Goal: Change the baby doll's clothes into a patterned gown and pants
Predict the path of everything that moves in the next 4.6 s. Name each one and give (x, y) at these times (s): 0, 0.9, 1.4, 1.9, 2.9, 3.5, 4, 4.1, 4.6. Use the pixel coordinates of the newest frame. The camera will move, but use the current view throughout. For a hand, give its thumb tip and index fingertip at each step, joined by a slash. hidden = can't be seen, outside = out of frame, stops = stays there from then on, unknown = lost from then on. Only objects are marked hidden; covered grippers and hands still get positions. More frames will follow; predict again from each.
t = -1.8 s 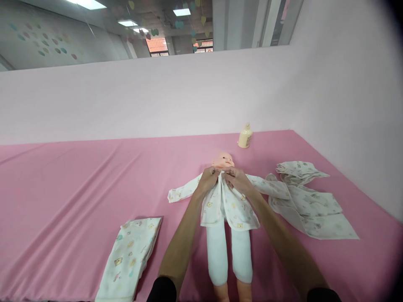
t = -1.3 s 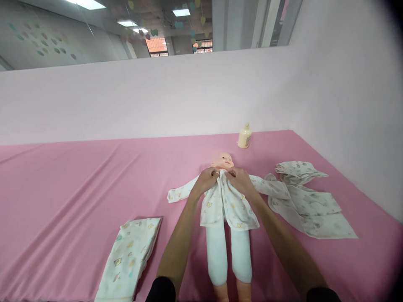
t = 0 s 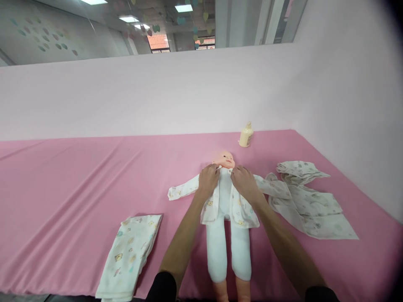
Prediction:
right hand: (236, 173)/(233, 176) (245, 176)/(245, 180) (232, 167)/(234, 171) (227, 166)/(230, 170) (226, 167)/(228, 170) stops

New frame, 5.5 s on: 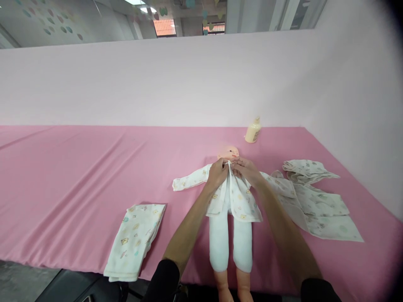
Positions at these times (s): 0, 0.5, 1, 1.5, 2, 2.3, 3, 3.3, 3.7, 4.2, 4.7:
left hand: (227, 164)/(231, 166) (225, 166)/(227, 165) (219, 174)/(220, 173) (212, 169)/(214, 169) (222, 168)/(222, 173) (226, 171)/(227, 175) (228, 171)/(229, 172) (228, 170)/(229, 171) (227, 168)/(228, 170) (227, 167)/(230, 173) (229, 165)/(227, 171)
right hand: (231, 165)/(230, 163) (233, 166)/(235, 168) (231, 176)/(232, 176) (237, 176)/(235, 176) unknown

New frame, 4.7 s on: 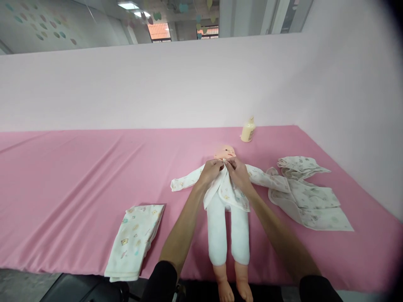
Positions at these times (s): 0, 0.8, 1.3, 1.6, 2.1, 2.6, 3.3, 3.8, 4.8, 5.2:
left hand: (224, 163)/(223, 169) (221, 164)/(221, 169) (222, 164)/(221, 169) (223, 168)/(219, 174) (215, 182)/(212, 188) (222, 188)/(225, 187) (224, 193)/(227, 186) (225, 194)/(229, 186) stops
right hand: (225, 160)/(225, 162) (226, 167)/(224, 166) (228, 168)/(224, 167) (225, 179)/(227, 170) (223, 185)/(222, 173) (233, 186)/(230, 185) (237, 189)/(233, 190) (235, 190)/(230, 192) (235, 187)/(233, 189) (235, 187)/(232, 184)

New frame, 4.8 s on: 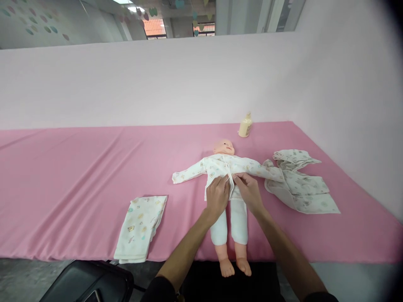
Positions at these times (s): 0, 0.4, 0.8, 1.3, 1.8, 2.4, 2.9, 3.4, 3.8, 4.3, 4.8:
right hand: (234, 176)/(231, 178) (234, 175)/(230, 174) (231, 177)/(229, 175) (230, 179)/(227, 176) (232, 179)/(227, 177) (233, 182)/(227, 176) (232, 186)/(227, 176) (231, 186)/(228, 177) (231, 188)/(227, 179) (229, 190)/(225, 178) (227, 191)/(223, 179)

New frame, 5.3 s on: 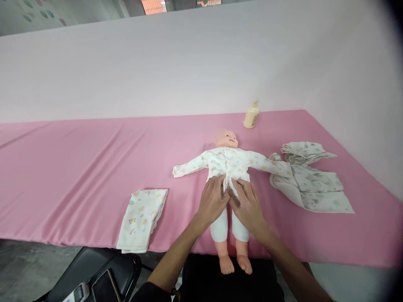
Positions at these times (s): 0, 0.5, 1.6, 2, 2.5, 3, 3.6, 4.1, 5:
white patterned baby pants: (142, 218) (142, 218) (142, 218) (140, 216) (182, 198) (232, 211) (224, 239) (229, 236) (278, 193)
left hand: (225, 189)/(227, 178) (219, 197)/(227, 192) (169, 206)/(164, 197) (147, 214)/(146, 208) (179, 197)/(180, 189) (186, 200)/(192, 200) (198, 231)/(202, 213) (206, 193)/(200, 206) (266, 105)/(251, 122)
right hand: (233, 194)/(231, 180) (238, 195)/(232, 194) (258, 209)/(256, 203) (258, 208)/(257, 203) (234, 226)/(236, 206) (267, 201)/(262, 202) (246, 201)/(244, 211) (262, 206)/(255, 202) (334, 127)/(324, 126)

